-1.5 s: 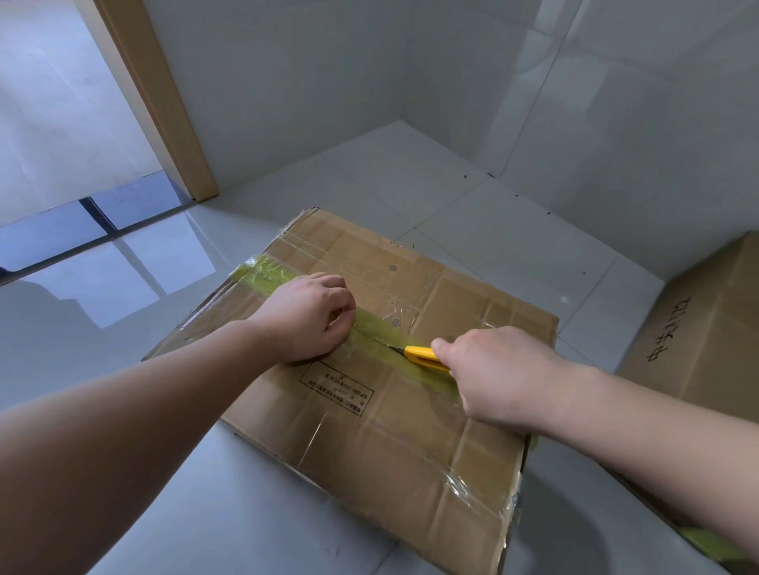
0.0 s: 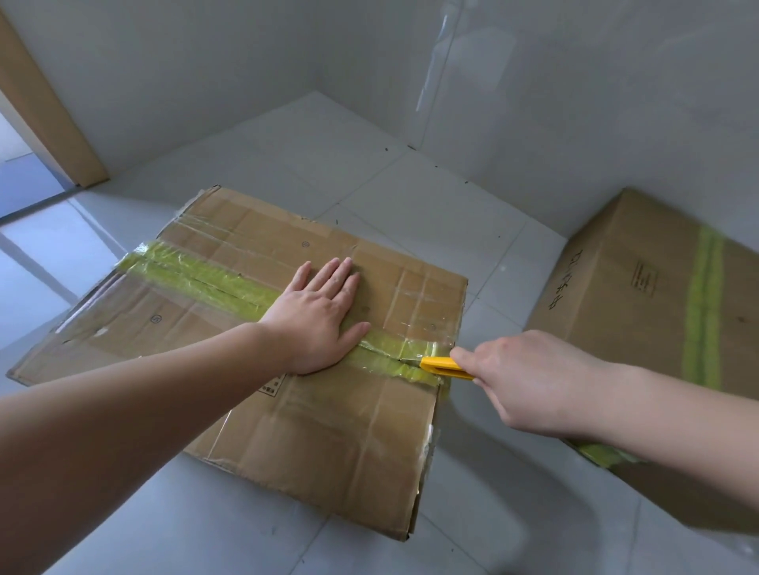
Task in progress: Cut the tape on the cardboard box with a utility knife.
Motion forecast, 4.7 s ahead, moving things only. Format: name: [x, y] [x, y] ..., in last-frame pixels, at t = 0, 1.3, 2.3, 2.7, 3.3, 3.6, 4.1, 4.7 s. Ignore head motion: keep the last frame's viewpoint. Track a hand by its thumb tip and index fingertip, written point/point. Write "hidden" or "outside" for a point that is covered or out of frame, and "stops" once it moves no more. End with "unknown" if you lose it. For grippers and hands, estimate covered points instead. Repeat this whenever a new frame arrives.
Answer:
yellow utility knife: [453, 368] [514, 338] [422, 177] [487, 243] [471, 256] [473, 258] [481, 265] [481, 265]
worn cardboard box with yellow tape: [261, 344] [261, 344] [261, 344] [261, 344] [261, 344] [261, 344] [261, 344] [291, 340]
left hand: [369, 319]/[359, 264] [517, 344]/[489, 344] [404, 181]/[386, 142] [471, 231]/[459, 202] [462, 222]/[449, 202] [458, 220]/[446, 198] [424, 206]/[415, 191] [278, 232]/[269, 214]
right hand: [484, 374]/[458, 363] [505, 348]/[529, 347] [435, 201]/[424, 173] [494, 254]/[492, 252] [477, 265]/[475, 262] [478, 266]/[478, 264] [436, 229]/[441, 222] [295, 312]/[296, 230]

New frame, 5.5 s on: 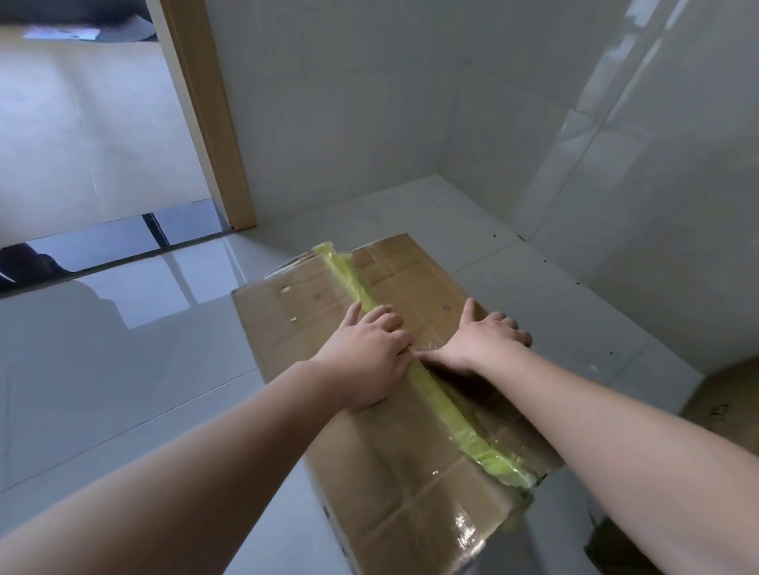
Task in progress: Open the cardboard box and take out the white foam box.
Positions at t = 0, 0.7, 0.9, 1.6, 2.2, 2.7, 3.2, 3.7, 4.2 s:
worn cardboard box with yellow tape: [397, 391] [433, 376] [433, 382] [403, 380] [430, 375] [424, 374] [431, 377] [427, 388] [428, 417]
left hand: [416, 346]/[411, 337] [417, 284]/[417, 263] [410, 226]/[404, 201] [332, 349]/[334, 331] [406, 334]/[403, 325] [438, 348]/[428, 334] [443, 328]/[435, 342] [529, 404]/[542, 408] [523, 561]/[464, 517]
right hand: [407, 352]/[476, 295] [456, 319]/[446, 310] [378, 340]/[348, 323] [414, 377]/[409, 352] [545, 315]/[570, 252] [524, 340]/[551, 332] [463, 294]/[482, 308] [523, 376]/[489, 360] [524, 533]/[500, 470]

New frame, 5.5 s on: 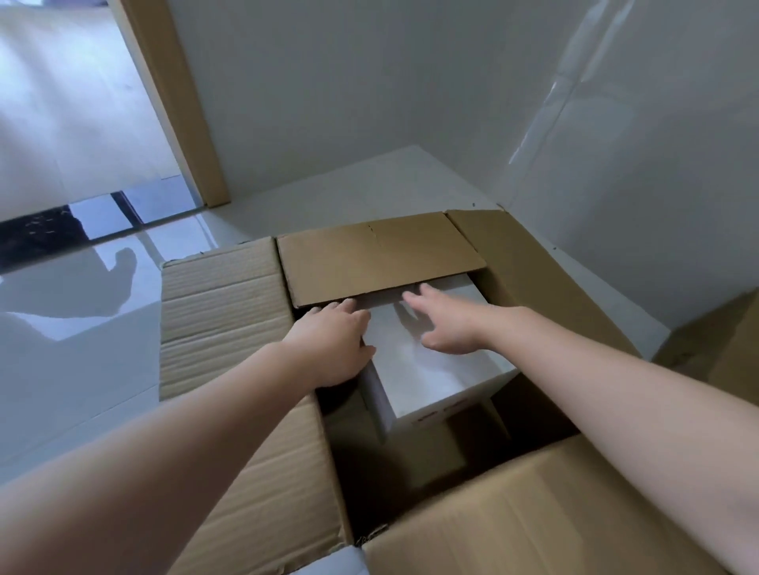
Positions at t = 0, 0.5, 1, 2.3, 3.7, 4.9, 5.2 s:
worn cardboard box with yellow tape: [415, 397] [402, 344] [398, 340] [422, 298] stops
white foam box: [433, 356] [433, 356] [433, 356] [405, 333] [447, 222] hidden outside
left hand: [376, 340]/[365, 318] [322, 233]/[318, 164] [319, 245]/[302, 200] [371, 327]/[340, 313] [430, 211]/[348, 214] unknown
right hand: [426, 334]/[401, 285] [415, 215]/[431, 144] [384, 238]/[394, 188] [421, 298]/[469, 291] [494, 185]/[502, 194] unknown

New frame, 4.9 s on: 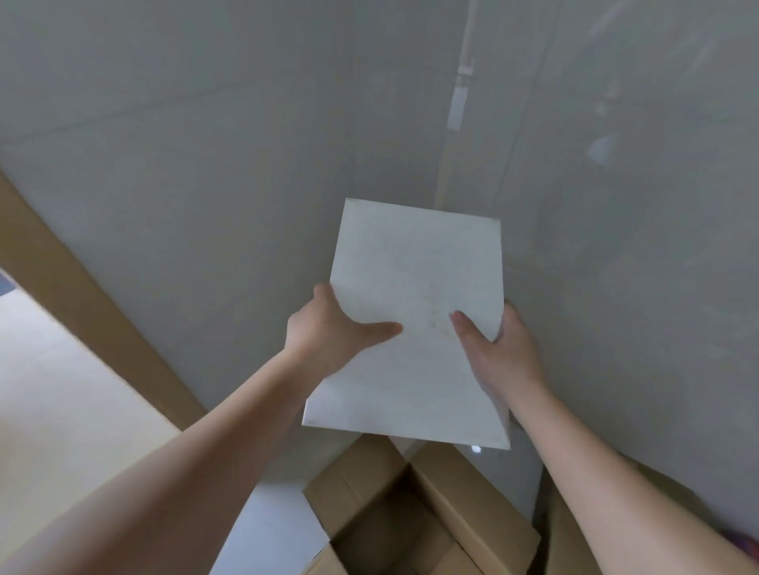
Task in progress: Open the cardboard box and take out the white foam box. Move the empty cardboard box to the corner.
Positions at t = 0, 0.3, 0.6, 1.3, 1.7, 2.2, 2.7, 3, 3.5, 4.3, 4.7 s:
worn cardboard box with yellow tape: [415, 528] [415, 528] [415, 528] [415, 528] [415, 528] [415, 528] [415, 528] [415, 528] [415, 528] outside outside
white foam box: [415, 318] [386, 304] [352, 326] [333, 397] [327, 413] stops
left hand: [401, 319]/[340, 287] [369, 302]/[340, 271] [340, 322]/[318, 302] [324, 396]/[309, 375] [319, 414]/[308, 394] [308, 414]/[301, 397] [336, 422]/[336, 405] [369, 458]/[370, 441] [374, 532]/[371, 506] outside outside
right hand: [456, 314]/[468, 304] [413, 299]/[429, 294] [371, 324]/[388, 322] [345, 399]/[358, 399] [337, 418]/[351, 419] [328, 416]/[354, 421] [368, 408]/[381, 405] [410, 446]/[423, 440] [430, 494]/[440, 476] [461, 538]/[462, 505] [474, 536]/[469, 515]

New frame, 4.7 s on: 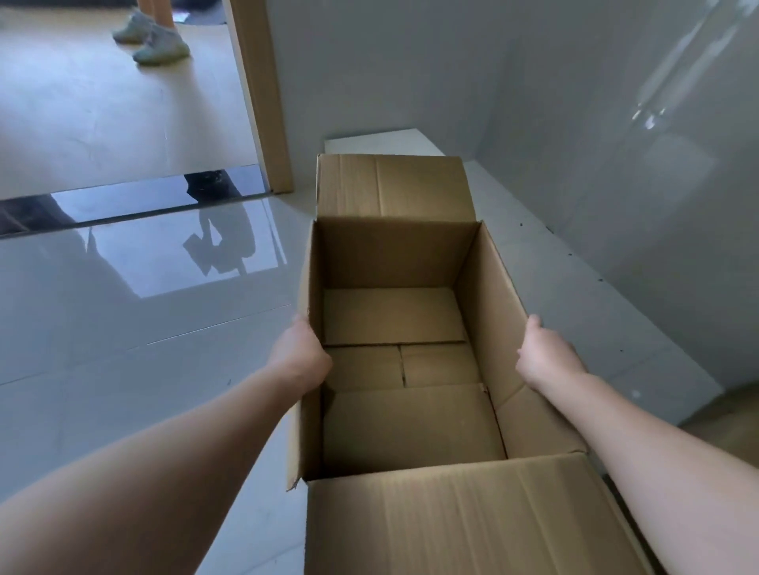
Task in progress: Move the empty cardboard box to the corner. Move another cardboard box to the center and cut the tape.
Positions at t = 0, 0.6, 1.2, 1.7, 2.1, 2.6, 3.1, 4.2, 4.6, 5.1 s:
worn cardboard box with yellow tape: [409, 362] [253, 336] outside outside outside outside hidden hidden hidden hidden
cardboard box with yellow tape: [723, 433] [723, 433] [723, 433] [723, 433] [723, 433] [723, 433] [723, 433] outside outside outside
left hand: [308, 355]/[299, 317] [99, 340]/[109, 302] outside outside outside outside/[21, 277] [443, 311]/[465, 303] outside outside outside
right hand: [530, 351]/[539, 323] [373, 310]/[378, 291] [63, 369]/[69, 330] outside outside outside [431, 387]/[436, 406] outside outside outside

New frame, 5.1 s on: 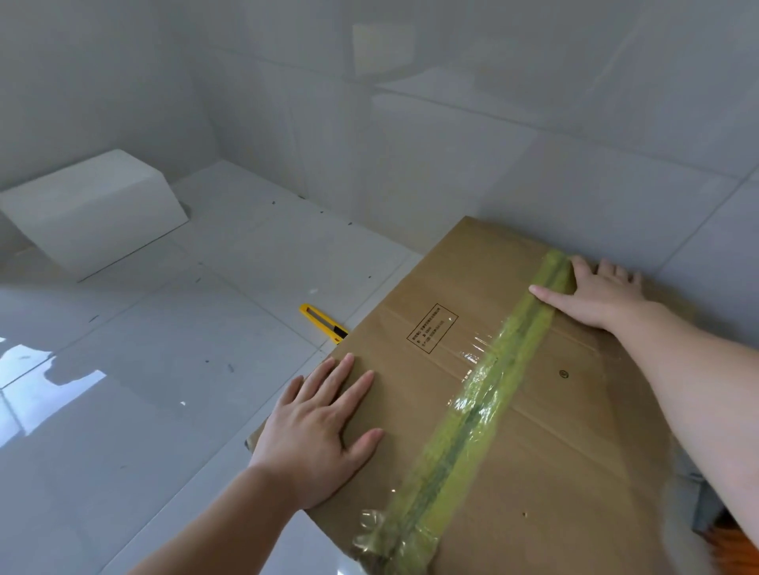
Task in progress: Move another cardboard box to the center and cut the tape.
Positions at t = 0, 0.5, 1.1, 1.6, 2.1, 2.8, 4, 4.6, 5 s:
yellow utility knife: [325, 324] [325, 324] [325, 324] [325, 324] [325, 324] [325, 324] [344, 308] [412, 311] [434, 317]
cardboard box with yellow tape: [480, 403] [360, 459] [160, 531] [33, 571] [17, 555] [107, 495] [118, 505] stops
left hand: [379, 427]/[373, 363] [272, 418]/[267, 373] [112, 435]/[82, 398] [187, 429]/[167, 380] [169, 431]/[154, 377] [242, 362]/[210, 327] [288, 315]/[265, 297] [292, 334]/[270, 306] [335, 452]/[325, 390]
right hand: [531, 285]/[575, 258] [464, 332]/[530, 301] [311, 467]/[415, 388] [255, 504]/[340, 397] [277, 414]/[329, 404] [365, 289]/[366, 277] [348, 323]/[342, 318] [420, 323]/[403, 328] [444, 320]/[443, 346]

